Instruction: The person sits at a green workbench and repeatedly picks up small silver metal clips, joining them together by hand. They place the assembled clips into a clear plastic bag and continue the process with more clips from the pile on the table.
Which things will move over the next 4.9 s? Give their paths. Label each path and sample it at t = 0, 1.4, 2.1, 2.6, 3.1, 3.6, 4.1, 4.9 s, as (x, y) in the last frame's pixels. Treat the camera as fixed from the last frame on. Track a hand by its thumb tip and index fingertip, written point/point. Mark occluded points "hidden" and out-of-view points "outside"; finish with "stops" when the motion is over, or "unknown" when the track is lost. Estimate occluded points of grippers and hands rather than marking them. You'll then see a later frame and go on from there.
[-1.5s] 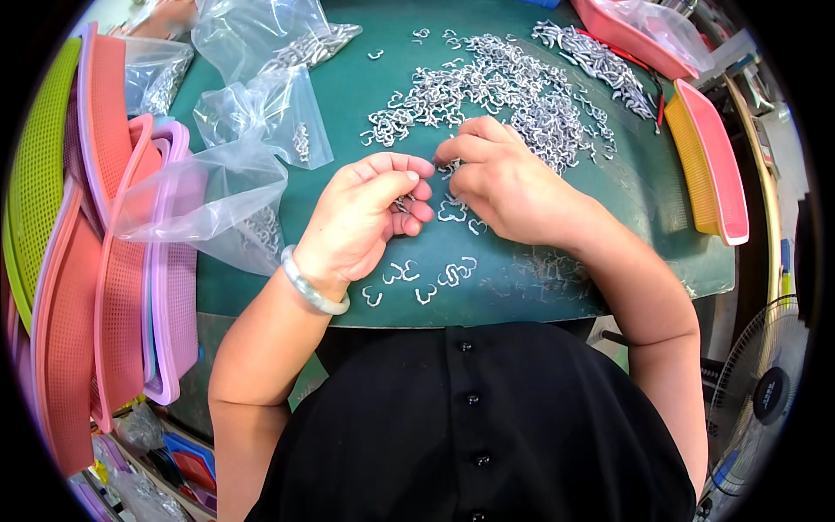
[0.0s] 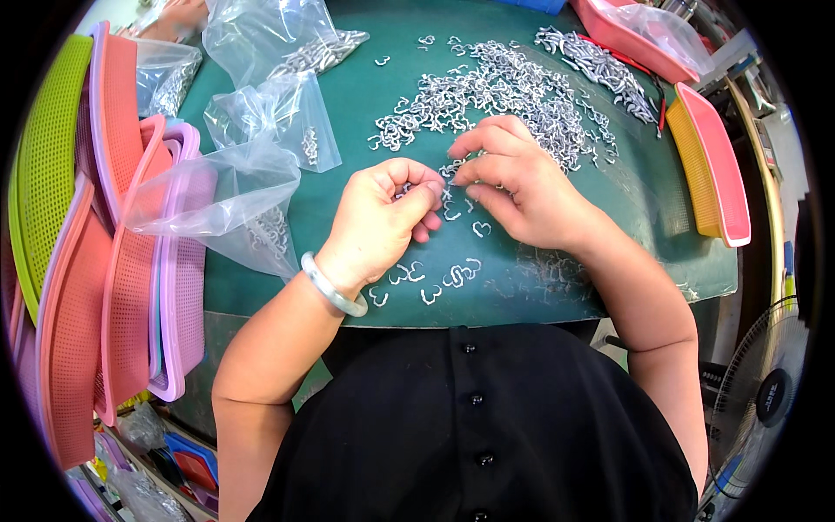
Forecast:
handful of small silver clips: (403, 192) (409, 194) (423, 210) (415, 207) (429, 217) (425, 213) stops
left hand: (441, 184)/(443, 187) (443, 185)/(446, 194) (435, 177)/(439, 181) (420, 186)/(435, 177) (437, 187)/(456, 189) (437, 186)/(445, 189) (430, 191)/(446, 186) (445, 175)/(449, 185)
right hand: (477, 190)/(466, 180) (468, 199)/(469, 188) (472, 193)/(469, 184) (475, 205)/(473, 201) (473, 192)/(463, 188) (490, 187)/(484, 182) (482, 186)/(478, 184) (488, 172)/(478, 168)

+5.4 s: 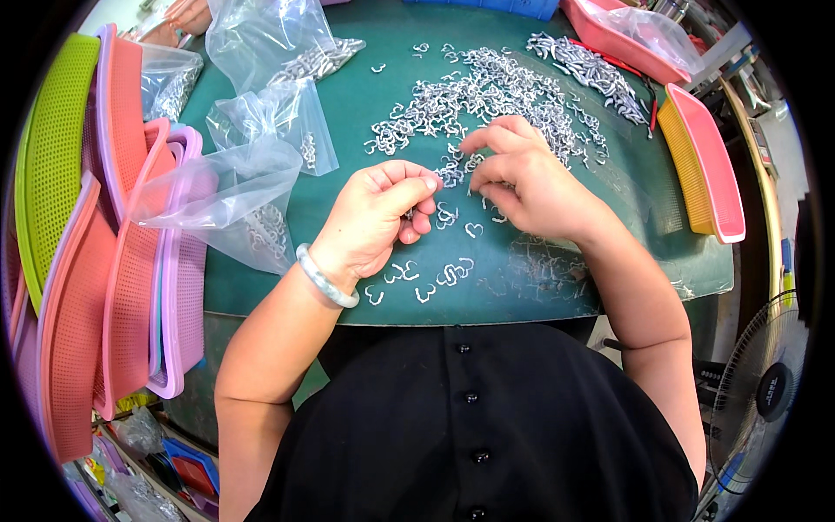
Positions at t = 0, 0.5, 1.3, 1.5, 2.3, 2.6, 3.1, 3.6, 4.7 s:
right hand: (487, 191)/(483, 189) (473, 197)/(477, 186) (475, 187)/(475, 182) (473, 189)/(474, 186) (465, 189)/(460, 184) (468, 208)/(462, 201) (465, 188)/(449, 179) (489, 181)/(479, 181) (462, 194)/(462, 192)

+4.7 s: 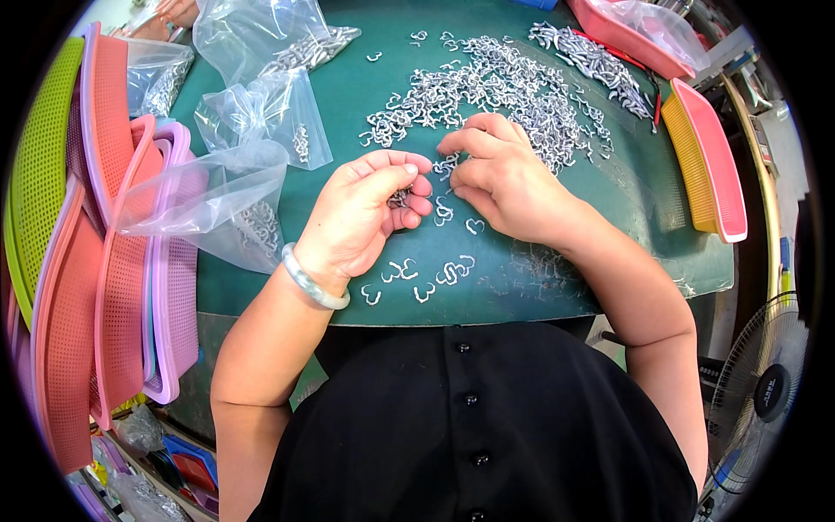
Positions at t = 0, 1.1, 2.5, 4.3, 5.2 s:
handful of small silver clips: (399, 198) (399, 188) (405, 187) (345, 279) hidden
left hand: (410, 166)/(427, 164) (398, 150)/(422, 160) (392, 143)/(425, 160) (338, 246)/(365, 246) unknown
right hand: (462, 188)/(462, 186) (481, 172)/(471, 172) (492, 166)/(472, 164) (499, 240)/(475, 229) (499, 219)/(469, 204)

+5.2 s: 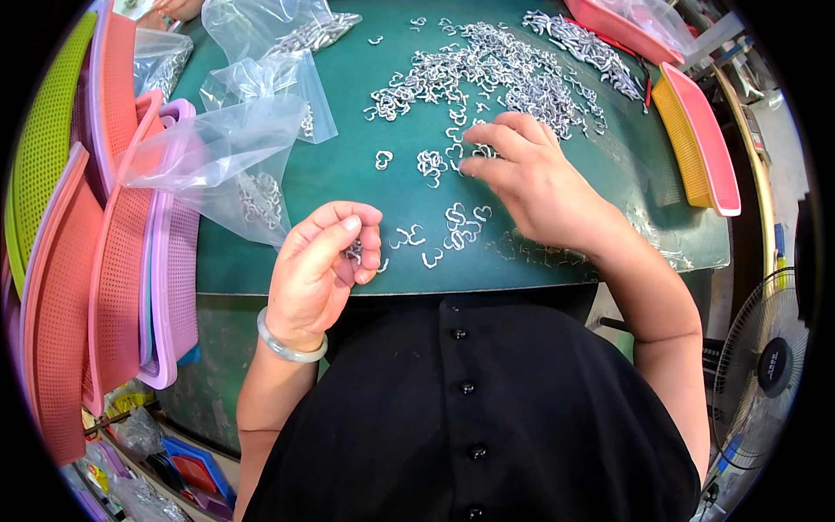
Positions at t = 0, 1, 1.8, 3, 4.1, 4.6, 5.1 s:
right hand: (501, 188)/(472, 174) (452, 181)/(447, 175) (425, 194)/(420, 187) (472, 180)/(458, 173) (443, 161)/(441, 153) (444, 150)/(439, 147) (441, 162)/(438, 155)

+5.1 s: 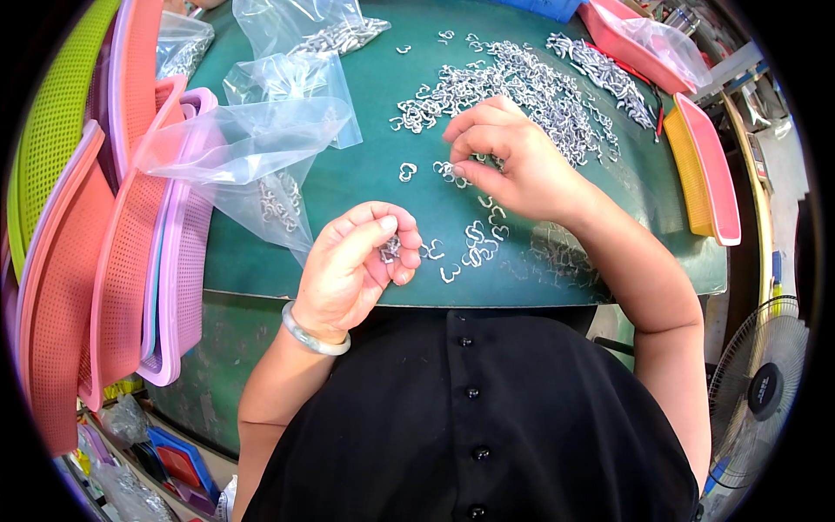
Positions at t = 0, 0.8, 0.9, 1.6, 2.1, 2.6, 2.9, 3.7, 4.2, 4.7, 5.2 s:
handful of small silver clips: (390, 248) (375, 248) (373, 255) (377, 261) (379, 258) (378, 258) (380, 257) (378, 257) (377, 258) (373, 268) (374, 266)
left hand: (384, 216)/(402, 220) (361, 216)/(382, 223) (357, 223)/(377, 229) (366, 232)/(383, 239) (366, 227)/(385, 237) (366, 228)/(384, 235) (366, 226)/(385, 235) (366, 227)/(385, 236) (366, 228)/(385, 235) (361, 238)/(381, 244) (361, 236)/(380, 246)
right hand: (463, 178)/(462, 171) (478, 187)/(478, 176) (478, 184)/(480, 177) (483, 185)/(470, 181) (454, 162)/(442, 155) (472, 135)/(444, 132) (490, 161)/(455, 158) (422, 169)/(411, 159) (434, 153)/(419, 142) (431, 167)/(428, 161) (428, 166)/(427, 157)

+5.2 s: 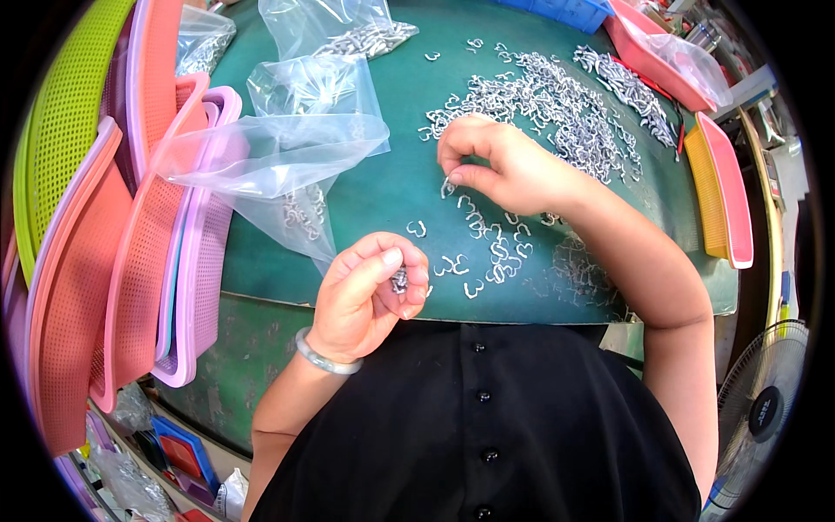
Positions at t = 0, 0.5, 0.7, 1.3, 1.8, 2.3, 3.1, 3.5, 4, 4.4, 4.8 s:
handful of small silver clips: (399, 279) (390, 288) (378, 290) (377, 286) (376, 294) (424, 249) (424, 265) stops
small silver clip: (416, 230) (416, 230) (416, 230) (416, 228) (437, 250) hidden hidden hidden hidden hidden hidden
left hand: (387, 249)/(406, 259) (380, 257)/(398, 264) (366, 260)/(384, 266) (362, 255)/(383, 260) (370, 263)/(397, 264) (410, 216)/(443, 218) (419, 233)/(446, 238) (421, 213)/(442, 234) (416, 218)/(440, 238) stops
right hand: (455, 178)/(454, 170) (454, 182)/(453, 177) (463, 191)/(447, 187) (466, 224)/(430, 220) (545, 212)/(513, 198) (558, 243)/(528, 218) (546, 208)/(513, 187) (585, 207)/(566, 198) (554, 221)/(550, 211) (548, 233)/(536, 225) (553, 232)/(537, 222)

